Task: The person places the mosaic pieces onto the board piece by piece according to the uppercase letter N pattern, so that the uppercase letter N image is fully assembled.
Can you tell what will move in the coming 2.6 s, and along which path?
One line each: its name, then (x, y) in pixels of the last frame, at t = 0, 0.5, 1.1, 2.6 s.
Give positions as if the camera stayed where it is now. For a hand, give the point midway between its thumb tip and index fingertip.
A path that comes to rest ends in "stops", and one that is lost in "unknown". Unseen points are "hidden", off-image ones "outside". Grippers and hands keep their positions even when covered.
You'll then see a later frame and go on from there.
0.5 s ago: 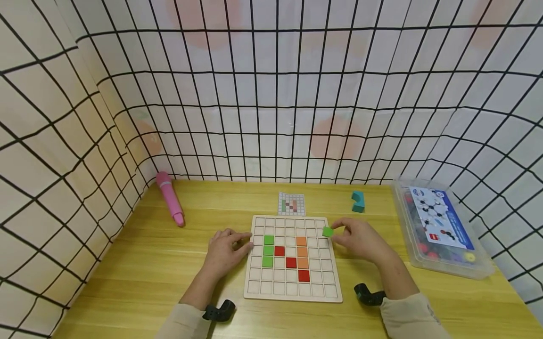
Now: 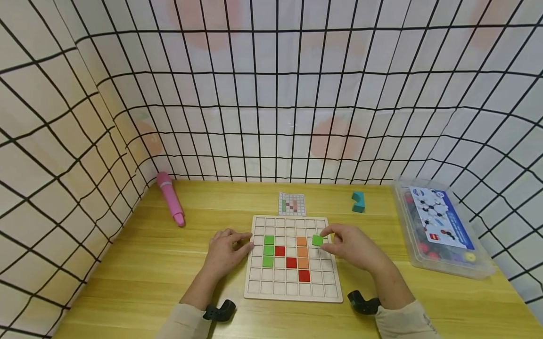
green square mosaic tile: (317, 241) (308, 246) (290, 260) (267, 274)
right hand: (323, 241) (314, 247) (296, 261) (274, 275)

